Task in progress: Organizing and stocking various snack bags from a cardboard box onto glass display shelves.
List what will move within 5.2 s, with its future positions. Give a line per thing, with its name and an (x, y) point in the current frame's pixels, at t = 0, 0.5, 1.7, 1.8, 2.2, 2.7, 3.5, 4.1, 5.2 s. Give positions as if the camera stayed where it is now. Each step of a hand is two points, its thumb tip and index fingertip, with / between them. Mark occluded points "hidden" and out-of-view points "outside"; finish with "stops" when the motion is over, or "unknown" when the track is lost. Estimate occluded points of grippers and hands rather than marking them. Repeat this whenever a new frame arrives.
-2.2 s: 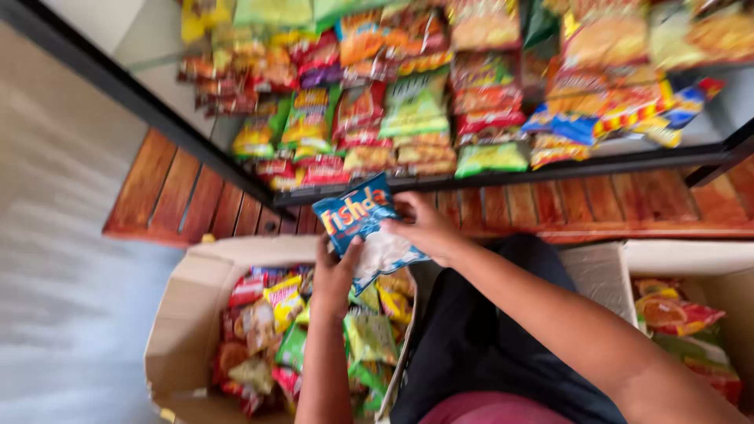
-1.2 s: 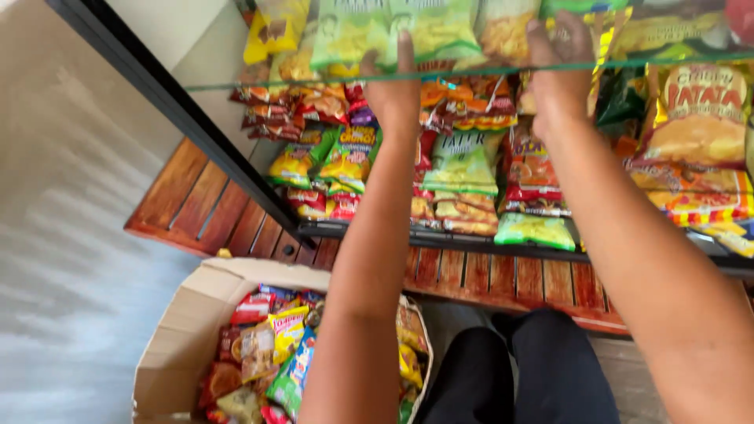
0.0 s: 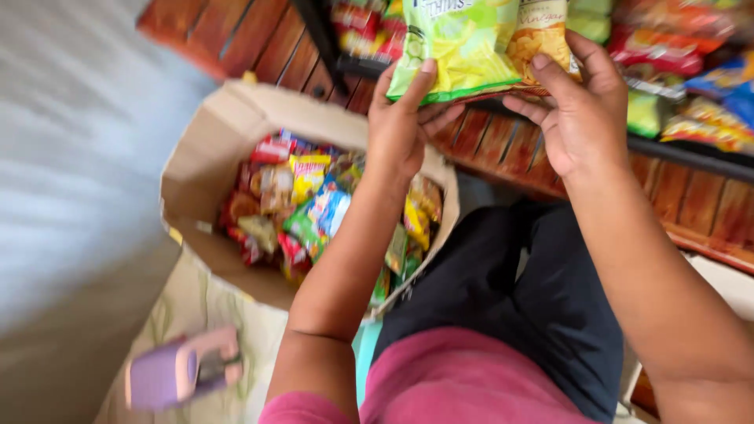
green Tater Thins bag: (457, 45) (307, 210) (293, 172) stops
cream Cracklings bag: (541, 41) (320, 196) (315, 134) stops
green Tater Thins bag: outside outside outside outside outside (348, 162) hidden hidden (382, 251)
gold Crispy Patata bag with green bag: outside outside outside outside outside outside outside outside (379, 191)
left hand: (425, 66)/(416, 60) (298, 225)/(270, 218) (315, 151)/(275, 149) (336, 80)/(304, 66) outside (337, 147)/(321, 133) outside outside (358, 176)/(357, 178)
right hand: (541, 58)/(555, 29) (361, 201)/(373, 169) (347, 135)/(344, 126) (377, 65)/(377, 48) outside (358, 173)/(372, 160) outside outside (378, 175)/(381, 164)

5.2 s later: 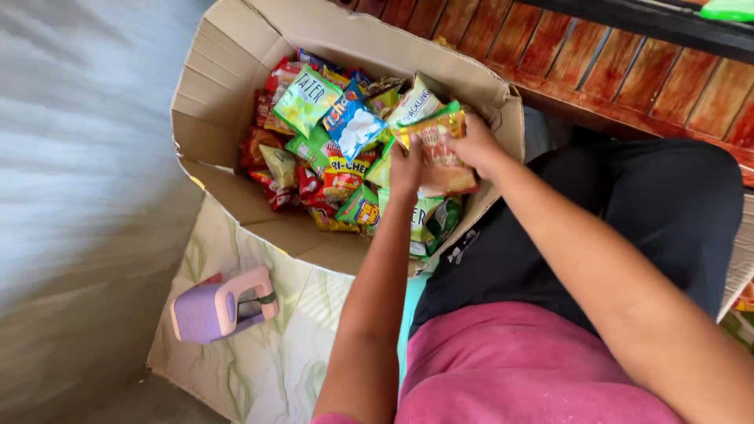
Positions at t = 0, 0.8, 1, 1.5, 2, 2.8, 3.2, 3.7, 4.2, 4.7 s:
gold Crispy Patata bag with green bag: (438, 153) (488, 173) stops
left hand: (415, 134)/(409, 134) outside outside outside outside outside outside outside outside outside
right hand: (438, 134)/(442, 119) outside outside outside outside outside outside outside outside outside

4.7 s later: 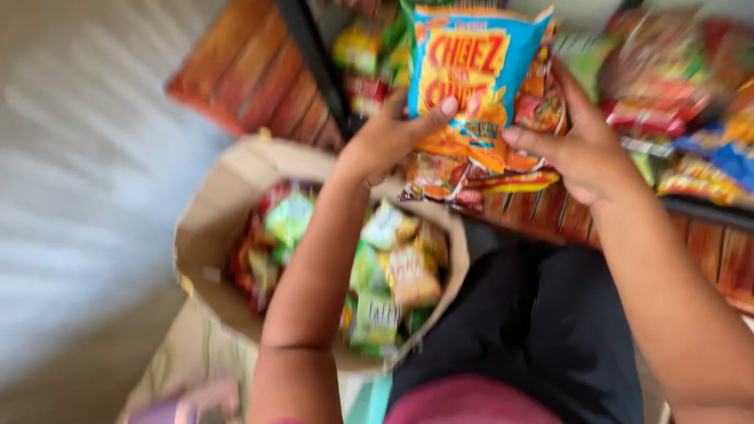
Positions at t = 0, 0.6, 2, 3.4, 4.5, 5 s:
Cheez Chips bag bunched with other snack bags: (474, 85) (354, 216) (341, 186) stops
gold Crispy Patata bag: hidden hidden hidden outside (419, 208) hidden
left hand: (453, 100)/(442, 87) (347, 230)/(310, 226) (346, 166)/(310, 166) outside (414, 206)/(388, 197) outside
right hand: (510, 140)/(537, 56) (371, 226)/(376, 177) (381, 150)/(383, 129) outside (428, 214)/(440, 190) outside

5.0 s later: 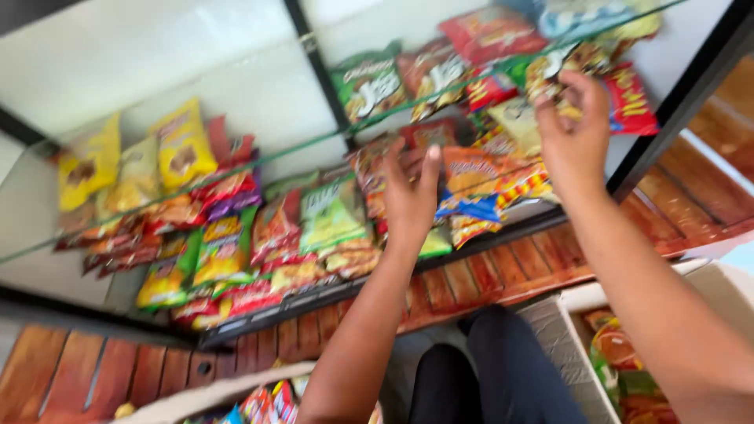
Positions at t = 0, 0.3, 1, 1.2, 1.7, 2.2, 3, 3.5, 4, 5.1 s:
bunch of red Oishi, blue Fishda and cream bags: (560, 19) (562, 2) (517, 24) (493, 42) (395, 168) outside outside stops
cream Cracklings bag: (521, 122) (521, 122) (521, 122) (521, 122) (521, 122) hidden hidden (575, 90) (567, 97) (557, 213)
red and blue Ho-Mi noodle packet: (624, 100) (624, 100) (624, 100) (624, 100) hidden hidden hidden (617, 60) (622, 80) hidden
left hand: (435, 152)/(404, 141) (506, 27)/(444, 30) (487, 62)/(439, 65) (461, 94)/(416, 84) (349, 235)/(310, 213) outside (310, 349)/(286, 328) (558, 69)/(516, 84) (554, 101)/(509, 83) (542, 224)/(520, 182)
right hand: (539, 101)/(560, 80) (568, 47)/outside (542, 62)/(567, 26) (519, 78)/(538, 43) (445, 207)/(452, 178) outside (323, 324)/(314, 303) (617, 58)/(648, 42) (604, 91)/(643, 55) (615, 212)/(604, 212)

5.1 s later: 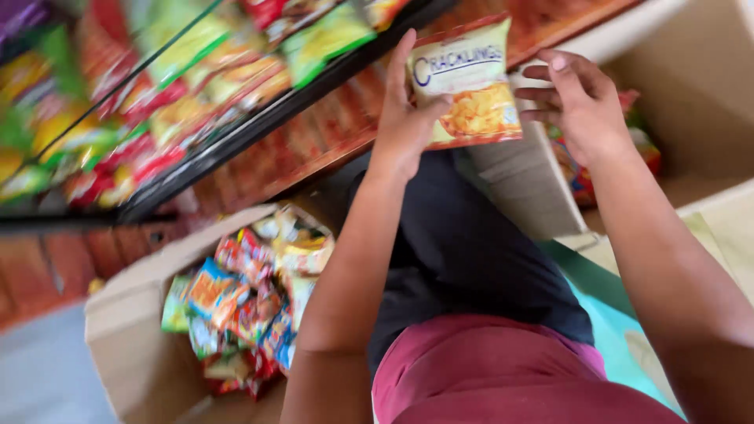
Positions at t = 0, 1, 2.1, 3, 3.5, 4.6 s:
cream Cracklings bag: (464, 86) (290, 277) hidden hidden hidden hidden
Ho-Mi and green noodle packets: hidden hidden outside outside (625, 137) (559, 162)
left hand: (450, 100)/(419, 36) (257, 299)/(225, 301) outside outside (602, 159)/(586, 124) outside
right hand: (548, 63)/(539, 57) (265, 278)/(263, 269) outside outside (660, 155)/(680, 139) outside

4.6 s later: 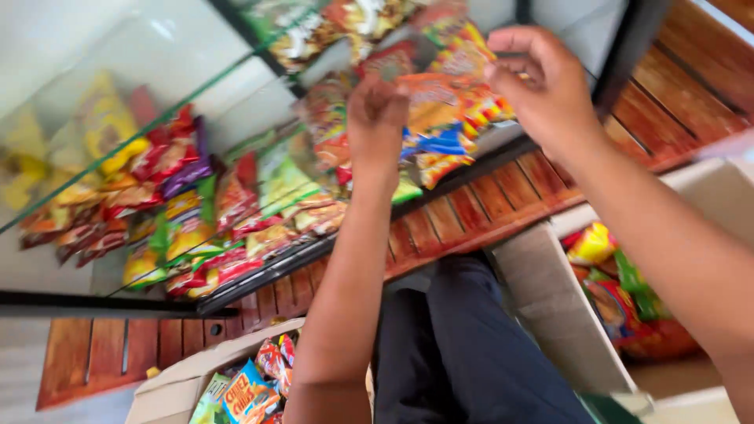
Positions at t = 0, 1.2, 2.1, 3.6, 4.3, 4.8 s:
green and brown Chicharron bags: (330, 24) (304, 186) outside hidden hidden outside
bunch of yellow and cream snack bags: (68, 147) hidden hidden (105, 192) (94, 306) outside
left hand: (400, 90)/(380, 74) (237, 243)/(241, 222) outside (73, 211)/(43, 221) (102, 332)/(70, 342) outside
right hand: (491, 73)/(497, 47) (272, 221)/(282, 158) outside (117, 222)/(117, 198) (141, 312)/(122, 294) outside

